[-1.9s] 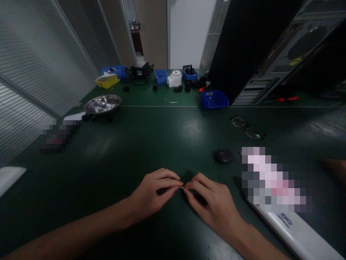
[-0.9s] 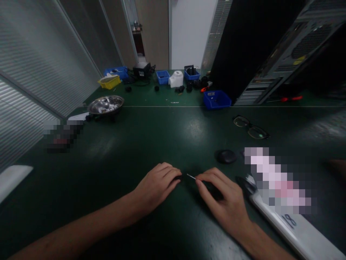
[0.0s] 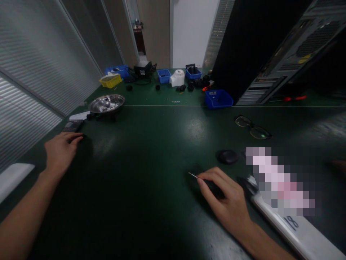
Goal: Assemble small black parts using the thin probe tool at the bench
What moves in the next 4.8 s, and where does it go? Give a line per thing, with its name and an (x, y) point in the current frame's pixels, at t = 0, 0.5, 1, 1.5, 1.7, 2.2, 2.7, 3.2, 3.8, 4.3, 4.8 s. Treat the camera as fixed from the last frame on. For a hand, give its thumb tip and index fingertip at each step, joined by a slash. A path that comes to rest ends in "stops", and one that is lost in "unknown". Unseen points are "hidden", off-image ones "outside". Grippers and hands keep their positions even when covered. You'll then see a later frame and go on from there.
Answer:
thin probe tool with black handle: (203, 181) (203, 181) (204, 181) (201, 182) (199, 184) (197, 186) (198, 187) (203, 178) (208, 175) stops
small black plastic part: hidden hidden (81, 137) (155, 156) (181, 176) (182, 181) (186, 186) (184, 182) (190, 176) (115, 138) (89, 134)
left hand: (83, 138)/(81, 135) (83, 139)/(82, 135) (80, 139)/(78, 137) (147, 162)/(147, 158) (181, 185)/(182, 184) (180, 183)/(186, 180) (180, 190)/(190, 186) (182, 187)/(192, 175) (190, 178)/(195, 175) (116, 142)/(115, 136) (88, 136)/(88, 132)
right hand: (201, 182)/(198, 182) (201, 183)/(198, 182) (201, 183)/(198, 182) (198, 182)/(195, 183) (197, 183)/(196, 185) (195, 184)/(193, 188) (194, 185)/(192, 188) (200, 177)/(198, 178) (203, 173)/(202, 175) stops

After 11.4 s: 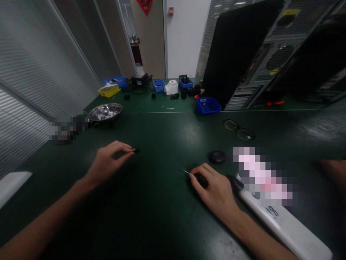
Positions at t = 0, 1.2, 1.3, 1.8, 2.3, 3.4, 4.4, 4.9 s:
thin probe tool with black handle: (197, 177) (194, 182) (194, 182) (192, 185) (196, 181) (198, 178) stops
small black plastic part: (136, 150) (178, 175) (178, 175) (179, 178) (177, 180) (84, 148) hidden hidden
left hand: (129, 157)/(130, 153) (177, 181)/(182, 176) (177, 182)/(183, 176) (177, 186)/(185, 180) (177, 187)/(188, 175) (81, 150)/(79, 148) (67, 152)/(65, 151) (76, 149)/(70, 152)
right hand: (193, 175)/(192, 176) (190, 180)/(191, 185) (190, 180)/(190, 184) (187, 183)/(187, 187) (192, 178)/(191, 180) (195, 175)/(194, 178) stops

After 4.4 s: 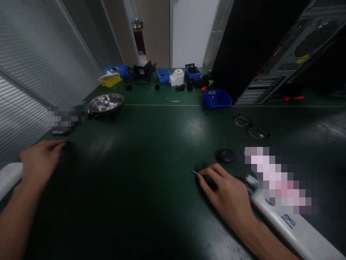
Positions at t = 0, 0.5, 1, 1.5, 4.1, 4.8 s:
thin probe tool with black handle: (206, 178) (205, 177) (199, 183) (196, 186) (205, 178) (205, 179)
small black plastic part: hidden (74, 141) (181, 177) (183, 182) (60, 147) hidden
left hand: (65, 145)/(64, 143) (75, 142)/(70, 144) (180, 183)/(181, 183) (180, 185)/(187, 182) (55, 148)/(53, 149) (61, 151)/(57, 146)
right hand: (201, 176)/(200, 177) (201, 175)/(201, 177) (196, 181)/(195, 183) (192, 184)/(191, 186) (201, 176)/(199, 177) (201, 177)/(199, 179)

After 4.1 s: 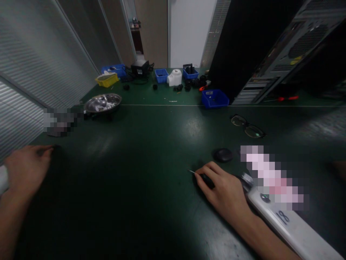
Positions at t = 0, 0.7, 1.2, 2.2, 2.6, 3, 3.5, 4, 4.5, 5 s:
thin probe tool with black handle: (203, 177) (203, 178) (203, 179) (196, 185) (196, 186) (200, 181) (204, 178) (201, 179) stops
small black plastic part: hidden hidden (56, 148) (181, 182) (184, 183) (181, 182) (174, 171) (56, 147) hidden hidden
left hand: (51, 149)/(49, 150) (56, 152)/(53, 147) (54, 150)/(48, 148) (179, 186)/(185, 182) (179, 187)/(188, 179) (178, 185)/(189, 174) (168, 172)/(177, 168) (52, 150)/(51, 148) (53, 151)/(52, 148) (52, 152)/(48, 151)
right hand: (198, 175)/(197, 177) (198, 176)/(197, 178) (199, 176)/(197, 178) (193, 184)/(191, 186) (192, 183)/(190, 186) (196, 178)/(195, 179) (200, 176)/(199, 177) (198, 177)/(196, 179) stops

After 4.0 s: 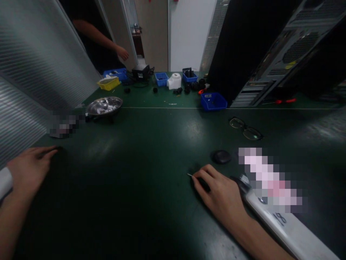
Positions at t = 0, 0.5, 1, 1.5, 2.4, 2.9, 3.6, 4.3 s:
thin probe tool with black handle: (200, 181) (201, 182) (201, 182) (199, 182) (198, 184) (195, 186) (202, 179) (205, 176)
small black plastic part: hidden hidden (57, 152) (178, 176) (182, 178) (184, 184) (183, 182) (135, 151)
left hand: (55, 152)/(54, 149) (56, 153)/(55, 149) (54, 154)/(51, 153) (169, 177)/(172, 176) (177, 180)/(184, 177) (180, 187)/(188, 184) (180, 186)/(188, 178) (132, 153)/(134, 145)
right hand: (196, 178)/(195, 180) (196, 179)/(195, 181) (195, 179)/(195, 182) (196, 179)/(195, 181) (194, 181)/(193, 184) (191, 184)/(189, 187) (197, 176)/(196, 178) (200, 173)/(198, 175)

